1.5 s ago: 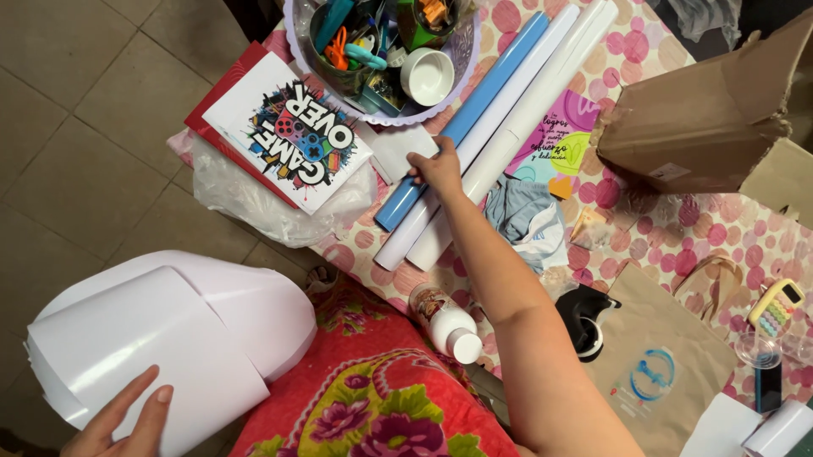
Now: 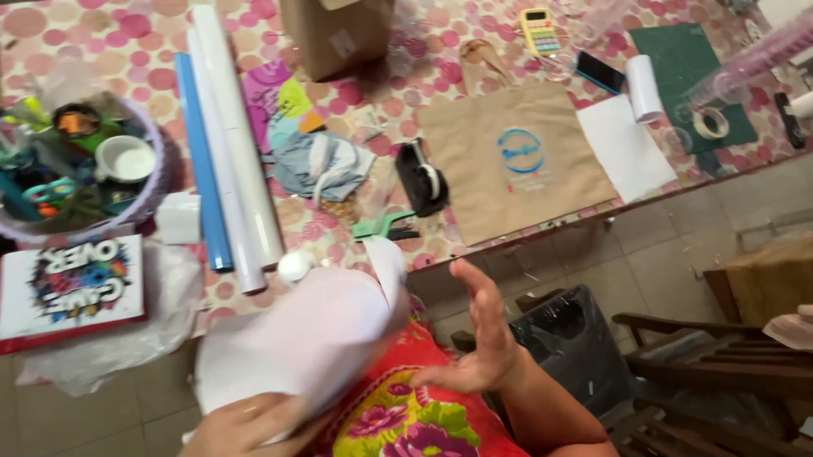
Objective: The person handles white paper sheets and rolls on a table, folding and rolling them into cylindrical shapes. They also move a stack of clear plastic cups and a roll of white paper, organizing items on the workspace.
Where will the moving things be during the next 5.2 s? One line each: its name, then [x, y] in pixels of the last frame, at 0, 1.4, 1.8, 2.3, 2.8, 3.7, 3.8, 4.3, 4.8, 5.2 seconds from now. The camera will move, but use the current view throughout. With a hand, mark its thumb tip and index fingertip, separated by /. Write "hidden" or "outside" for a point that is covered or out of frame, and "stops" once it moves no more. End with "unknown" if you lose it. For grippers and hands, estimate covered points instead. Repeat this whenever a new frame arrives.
stack of white paper sheets: [302, 340] [688, 198] [761, 174] [812, 174] outside [800, 58] [776, 48] [714, 73] [732, 68] [743, 68]
left hand: [317, 421]/[332, 405] [621, 219]/[644, 202] [633, 180]/[662, 180] [715, 175]/[753, 172] outside [799, 64]/[759, 50] [777, 54]/[741, 38] [707, 83]/[687, 67] [720, 81]/[706, 71] [732, 80]/[717, 69]
right hand: [421, 383]/[479, 289] [777, 214]/[752, 204] outside outside outside outside [793, 48]/[796, 33] [728, 70]/[726, 59] [755, 63]/[753, 48] [765, 65]/[769, 47]

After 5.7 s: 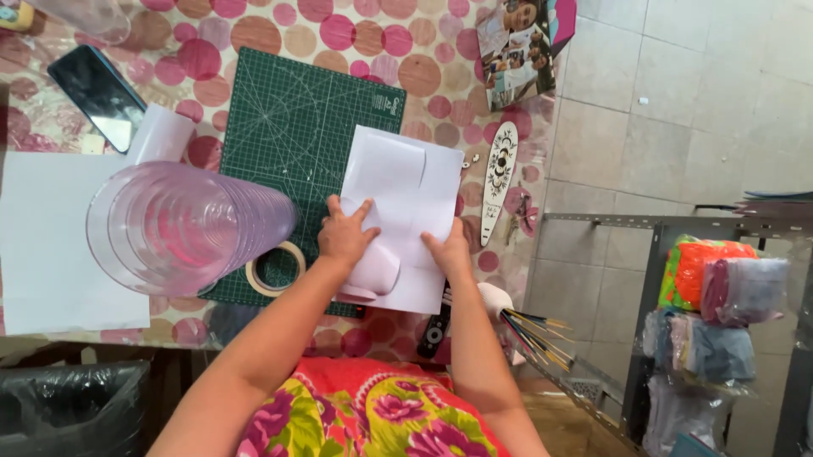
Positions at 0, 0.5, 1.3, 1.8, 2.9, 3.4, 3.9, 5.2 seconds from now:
stack of white paper sheets: [400, 218] [395, 223] [427, 228] [431, 229] [441, 228] [434, 222] [413, 215] [408, 212]
left hand: [377, 231]/[368, 204] [364, 244]/[351, 218] [368, 236]/[375, 218] [398, 247]/[398, 221] [380, 243]/[378, 206] [380, 238]/[387, 213] [378, 236]/[386, 210] [389, 274]/[398, 245]
right hand: [424, 234]/[447, 218] [428, 235]/[447, 219] [460, 241]/[486, 225] [462, 241]/[485, 226] [459, 245]/[476, 223] [450, 240]/[468, 219] [405, 230]/[425, 208] [412, 245]/[424, 230]

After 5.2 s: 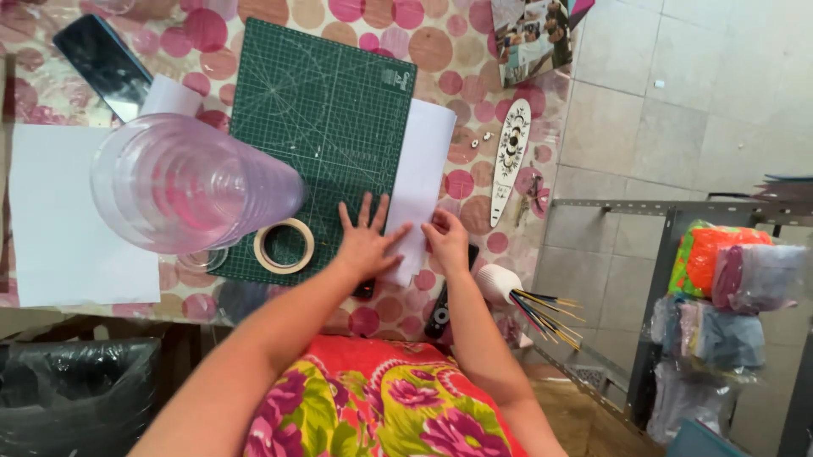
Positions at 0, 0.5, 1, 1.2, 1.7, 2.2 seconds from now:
stack of white paper sheets: [418, 188] [412, 213] stops
short white paper roll: [170, 99] [170, 99] [170, 99] [170, 99] [153, 144] [364, 298]
left hand: [399, 249]/[408, 220] [326, 321]/[331, 316] [131, 354]/[154, 339] [42, 296]/[48, 274] [74, 303]/[71, 261] [100, 297]/[97, 252]
right hand: [421, 221]/[434, 206] [427, 270]/[428, 275] [338, 343]/[339, 353] [193, 313]/[198, 286] [87, 194]/[152, 148] [329, 337]/[363, 302]

